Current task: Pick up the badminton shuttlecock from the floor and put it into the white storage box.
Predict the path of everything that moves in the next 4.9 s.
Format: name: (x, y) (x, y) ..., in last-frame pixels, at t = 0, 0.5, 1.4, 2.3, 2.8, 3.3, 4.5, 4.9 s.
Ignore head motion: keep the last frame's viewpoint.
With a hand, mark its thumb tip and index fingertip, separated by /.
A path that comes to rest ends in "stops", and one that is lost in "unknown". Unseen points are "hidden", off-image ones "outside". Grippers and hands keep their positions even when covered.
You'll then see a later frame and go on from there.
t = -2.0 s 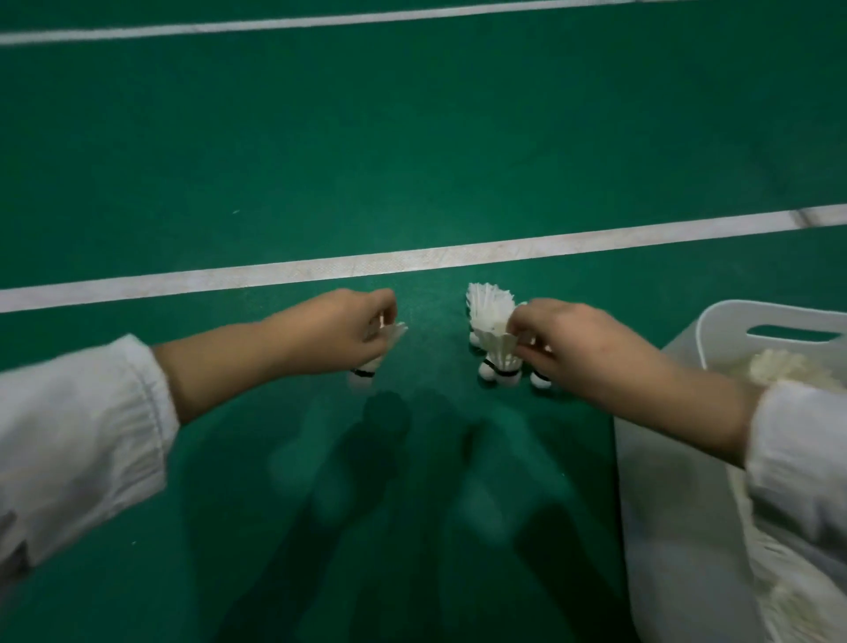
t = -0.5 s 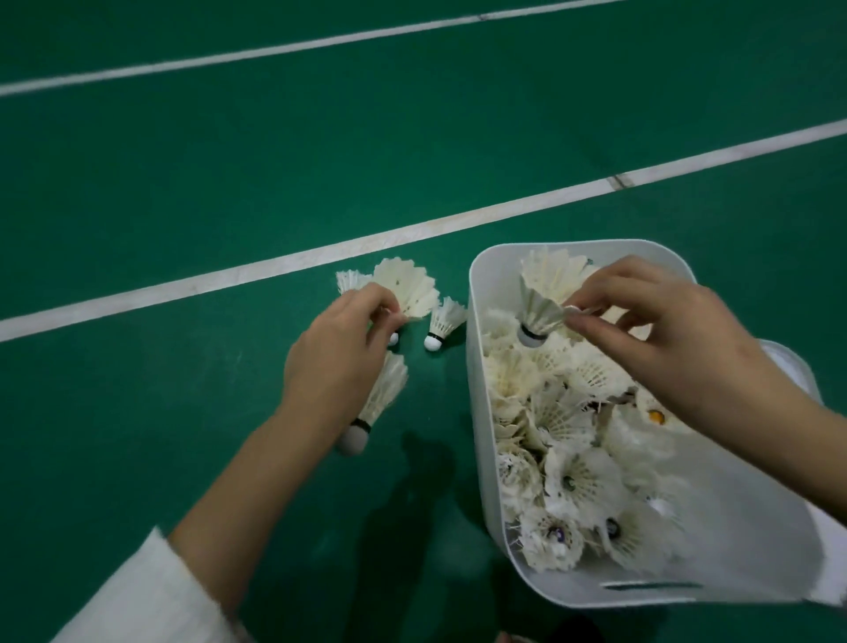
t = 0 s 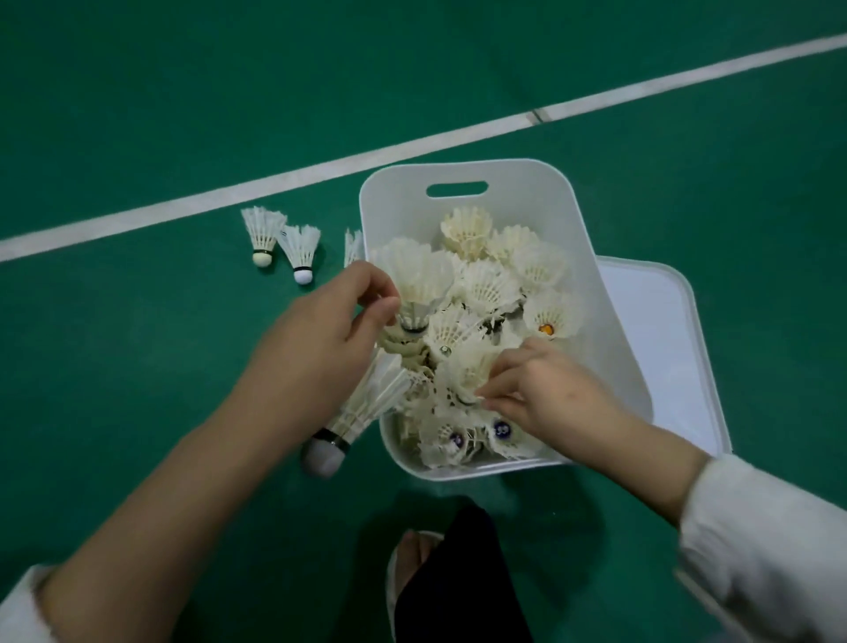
white feather shuttlecock: (360, 411) (368, 421) (429, 297) (421, 438) stops
white feather shuttlecock: (414, 285) (439, 301) (402, 375) stops
white feather shuttlecock: (263, 235) (263, 235) (263, 235) (263, 235) (263, 235) (263, 235) (371, 258) (454, 321)
white feather shuttlecock: (300, 252) (300, 252) (300, 252) (300, 252) (300, 252) (275, 267) (289, 387) (380, 449)
white feather shuttlecock: (353, 248) (353, 248) (353, 248) (353, 248) (335, 244) (315, 241) (485, 270) (471, 382)
left hand: (398, 299)/(400, 305) (434, 313)/(440, 314) (408, 324)/(410, 320) (273, 300)/(276, 307) (273, 218)/(276, 206) (276, 234)/(274, 237) (346, 268)/(338, 275) (429, 341)/(428, 345)
right hand: (475, 396)/(467, 384) (455, 326)/(441, 306) (449, 335)/(437, 254) (446, 388)/(403, 381) (307, 246)/(327, 204) (313, 241)/(314, 234) (495, 284)/(499, 304) (491, 400)/(483, 398)

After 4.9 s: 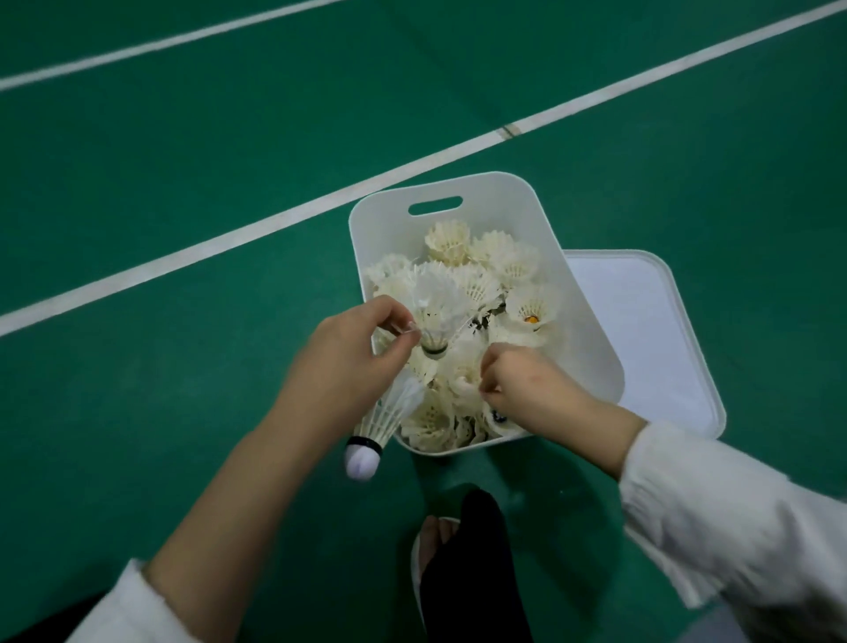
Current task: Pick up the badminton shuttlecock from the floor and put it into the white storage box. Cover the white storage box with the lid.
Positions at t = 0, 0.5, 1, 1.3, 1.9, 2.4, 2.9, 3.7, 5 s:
white feather shuttlecock: (437, 312) (493, 303) (541, 364) (532, 381) (514, 360) (514, 360) (514, 360) hidden hidden
white feather shuttlecock: (384, 422) (438, 411) (442, 307) (431, 292) (440, 282) (437, 321) (414, 327) (414, 327) hidden
white storage box: (476, 316) (476, 316) (476, 316) (476, 316) (476, 316) (478, 321) (439, 328) (428, 328) (440, 493)
white box lid: (642, 342) (642, 342) (642, 342) (642, 342) (642, 342) (642, 342) (642, 342) (639, 329) (386, 306)
left hand: (416, 330)/(416, 333) (486, 318)/(482, 320) (455, 293)/(432, 282) (431, 307)/(433, 311) (434, 292)/(434, 295) (376, 303)/(359, 308) (326, 316)/(315, 334) (559, 314)/(538, 274) (286, 273)/(243, 302)
right hand: (484, 383)/(478, 384) (505, 325)/(503, 320) (554, 370)/(561, 370) (560, 374)/(555, 376) (443, 282)/(434, 258) (456, 326)/(453, 333) (540, 238)/(530, 223) (579, 372)/(578, 343) (516, 296)/(488, 273)

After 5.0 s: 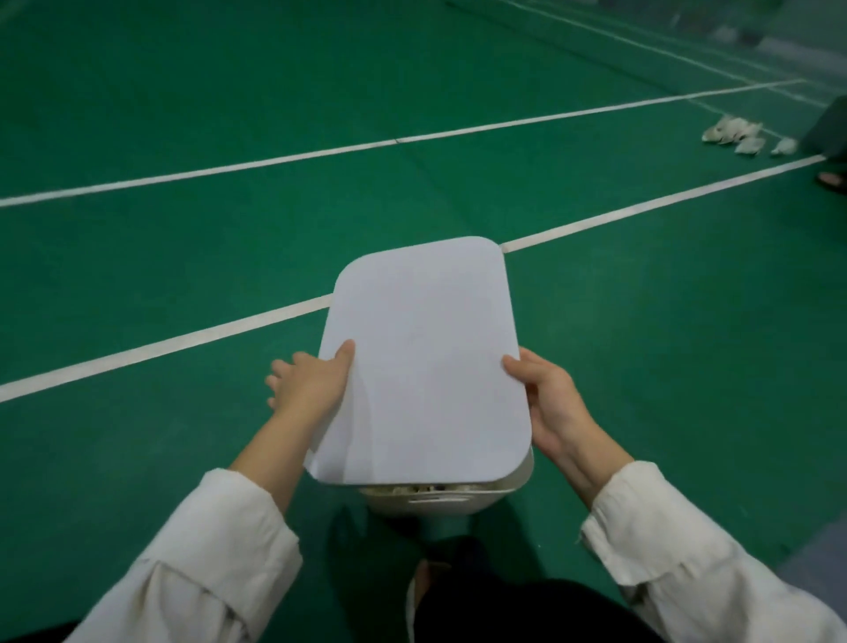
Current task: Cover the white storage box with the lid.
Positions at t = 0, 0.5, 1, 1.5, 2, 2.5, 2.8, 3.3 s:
white box lid: (421, 363) (438, 386) (434, 394) (434, 392) stops
left hand: (345, 343)/(306, 362) (362, 378)/(356, 378) (363, 383)/(354, 389) (362, 383)/(355, 391) (357, 323)/(355, 327) (359, 293)/(362, 303) (356, 302)/(364, 309) (357, 337)/(364, 341)
right hand: (498, 366)/(480, 351) (504, 383)/(500, 379) (499, 387)/(496, 383) (502, 381)/(497, 378) (493, 324)/(492, 324) (479, 298)/(470, 305) (477, 298)/(471, 314) (481, 311)/(476, 335)

